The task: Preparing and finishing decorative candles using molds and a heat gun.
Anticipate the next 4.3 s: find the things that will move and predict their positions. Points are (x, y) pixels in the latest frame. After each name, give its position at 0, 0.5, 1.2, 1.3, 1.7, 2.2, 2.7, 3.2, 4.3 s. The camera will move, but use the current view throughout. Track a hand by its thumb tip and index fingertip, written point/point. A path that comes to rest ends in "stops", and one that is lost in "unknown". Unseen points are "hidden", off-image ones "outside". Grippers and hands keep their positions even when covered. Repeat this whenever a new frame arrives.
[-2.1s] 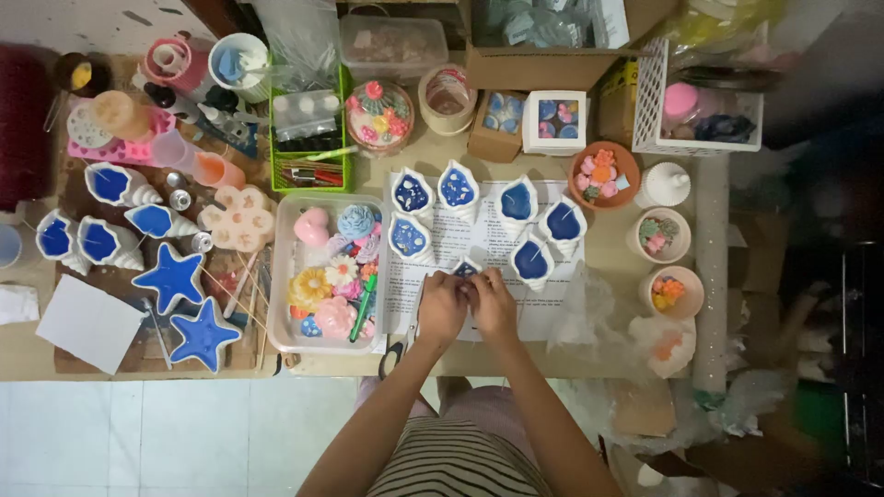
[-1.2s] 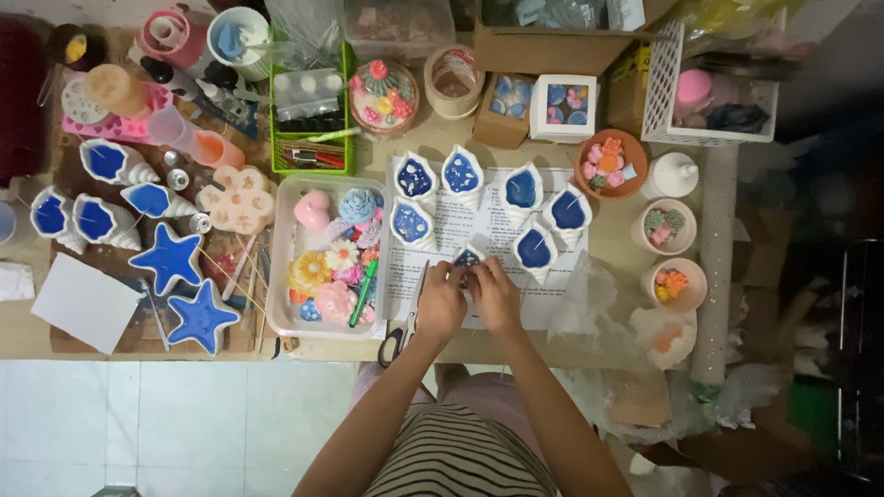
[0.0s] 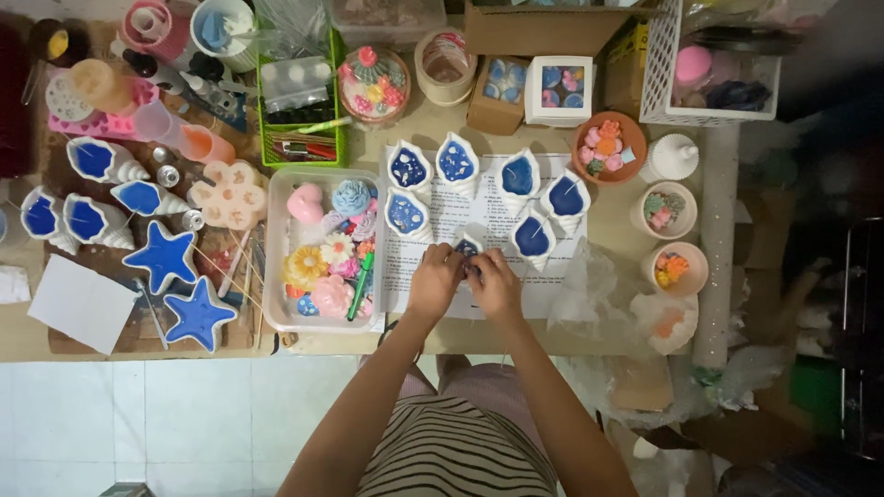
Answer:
blue shell candle with white decorations: (467, 251) (469, 250) (467, 250) (467, 249) (465, 254) (474, 261) (467, 234) (455, 218) (468, 225)
left hand: (462, 271)/(461, 259) (460, 273)/(460, 266) (466, 268)/(460, 265) (464, 264)/(457, 265) (465, 264)/(453, 272) (438, 267)/(433, 277) (332, 381)/(336, 383) (336, 387)/(330, 375) (362, 427)/(366, 417)
right hand: (470, 270)/(473, 262) (474, 266)/(475, 260) (475, 268)/(475, 260) (475, 270)/(475, 260) (472, 272)/(473, 264) (460, 284)/(489, 243) (457, 253)/(481, 210) (446, 239)/(467, 200) (527, 258)/(563, 233)

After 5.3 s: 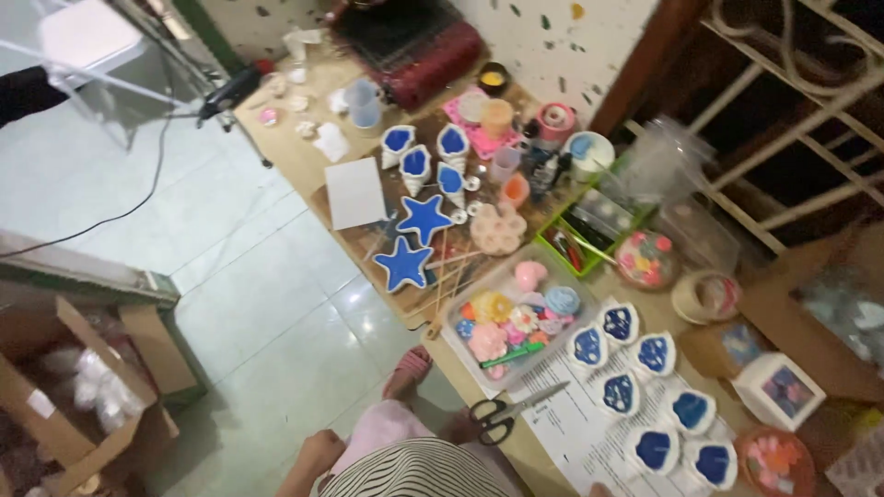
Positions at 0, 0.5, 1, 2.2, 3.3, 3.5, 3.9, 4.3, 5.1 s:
plain blue shell candle: (655, 450) (655, 450) (655, 450) (655, 450) (586, 451) (478, 366) (371, 188) (374, 167) (353, 128)
left hand: (344, 442)/(338, 441) (335, 376)/(333, 375) (308, 294)/(309, 295) unknown

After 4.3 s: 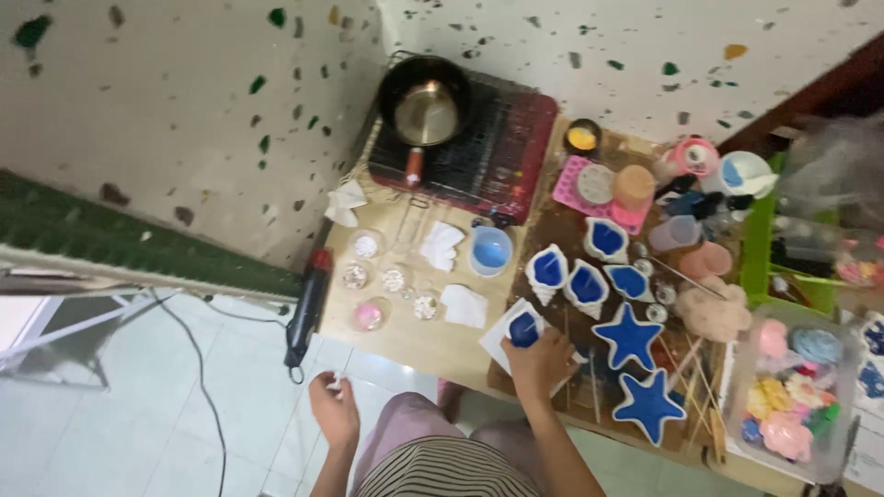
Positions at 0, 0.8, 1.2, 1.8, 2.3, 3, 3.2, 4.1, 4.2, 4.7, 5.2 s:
plain blue shell candle: (524, 329) (477, 312) stops
black and red corded heat gun: (308, 308) (308, 308) (328, 347) (356, 398) (488, 361) (534, 327) (533, 317) (527, 310) (527, 321) (528, 346) (516, 365)
right hand: (504, 340)/(547, 332) (560, 393)/(592, 385) (569, 406)/(598, 401) (399, 445)/(383, 421) (477, 378)/(487, 329) (519, 360)/(525, 324) (512, 336)/(527, 299) (506, 321)/(520, 293) (506, 326)/(521, 300) (525, 358)/(542, 332) (512, 384)/(529, 356)

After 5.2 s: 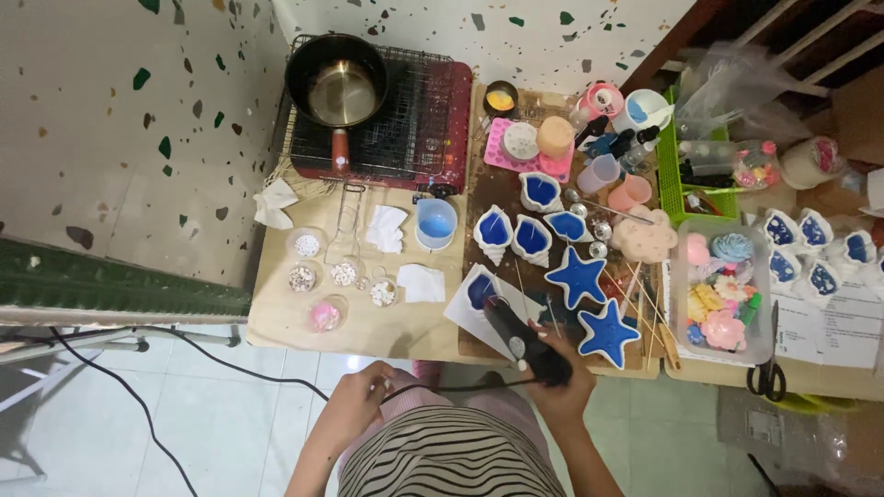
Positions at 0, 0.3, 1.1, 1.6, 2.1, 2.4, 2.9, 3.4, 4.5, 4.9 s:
black and red corded heat gun: (525, 342) (515, 343) (511, 336) (506, 346) (510, 358) (504, 355) (500, 348) (504, 345) (509, 360) (498, 354)
left hand: (385, 387)/(392, 379) (376, 398)/(383, 388) (371, 405)/(378, 395) (373, 407)/(378, 394) (376, 404)/(378, 389) (378, 401)/(379, 385) unknown
right hand: (522, 361)/(541, 333) (509, 365)/(530, 339) (502, 360)/(521, 333) (497, 370)/(518, 345) (502, 381)/(522, 355) (496, 381)/(516, 355) (482, 374)/(506, 353) (484, 373)/(513, 346) (500, 382)/(522, 354) (491, 377)/(509, 349)

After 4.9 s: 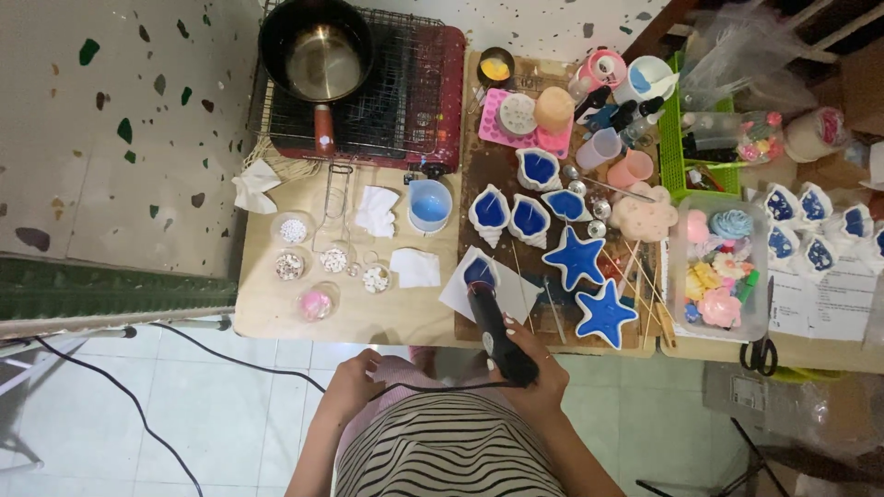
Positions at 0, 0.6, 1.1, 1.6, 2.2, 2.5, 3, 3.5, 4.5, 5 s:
black and red corded heat gun: (500, 337) (522, 280) (523, 266) (523, 261) (535, 246) (530, 249) (522, 248) (518, 247) (513, 255) (524, 274)
left hand: (384, 384)/(379, 360) (369, 327)/(373, 312) (355, 305)/(359, 288) (346, 297)/(351, 282) (346, 295)/(352, 278) (344, 294)/(350, 277) (342, 295)/(346, 278) (339, 296)/(345, 279) (337, 298)/(344, 281) (340, 305)/(345, 288)
right hand: (492, 360)/(512, 332) (512, 292)/(538, 262) (518, 273)/(536, 248) (519, 267)/(540, 242) (535, 250)/(556, 221) (529, 251)/(548, 223) (520, 246)/(538, 224) (518, 246)/(534, 224) (512, 253)/(528, 231) (521, 279)/(538, 254)

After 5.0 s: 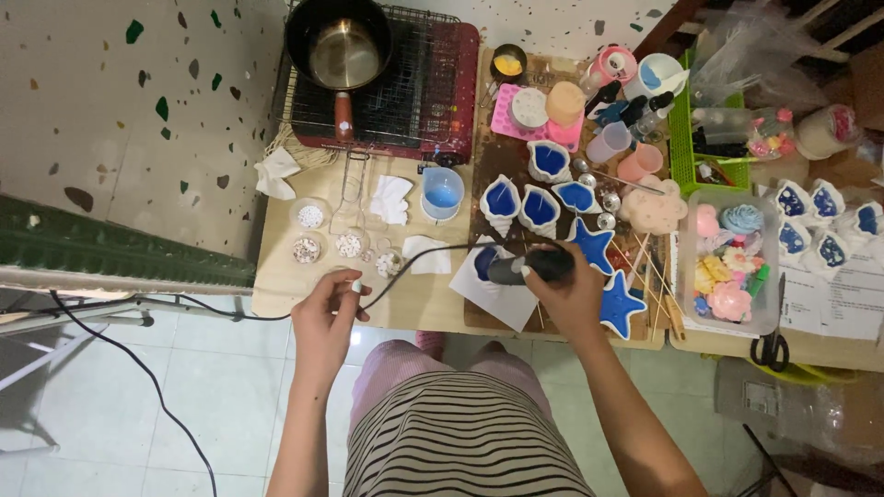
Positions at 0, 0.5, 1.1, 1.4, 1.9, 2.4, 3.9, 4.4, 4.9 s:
black and red corded heat gun: (530, 266) (536, 275) (534, 264) (535, 277) (533, 279) (525, 279) (527, 275) (536, 270) (528, 246)
left hand: (353, 291)/(358, 275) (373, 316)/(378, 301) (369, 316)/(375, 302) (371, 318)/(376, 303) (369, 318)/(375, 304) (368, 319)/(375, 305) (368, 316)/(374, 302) stops
right hand: (527, 270)/(545, 247) (536, 280)/(559, 257) (536, 267)/(557, 244) (536, 282)/(558, 259) (533, 282)/(555, 260) (524, 284)/(546, 258) (525, 280)/(544, 253) (534, 275)/(555, 252) (525, 249)/(548, 224)

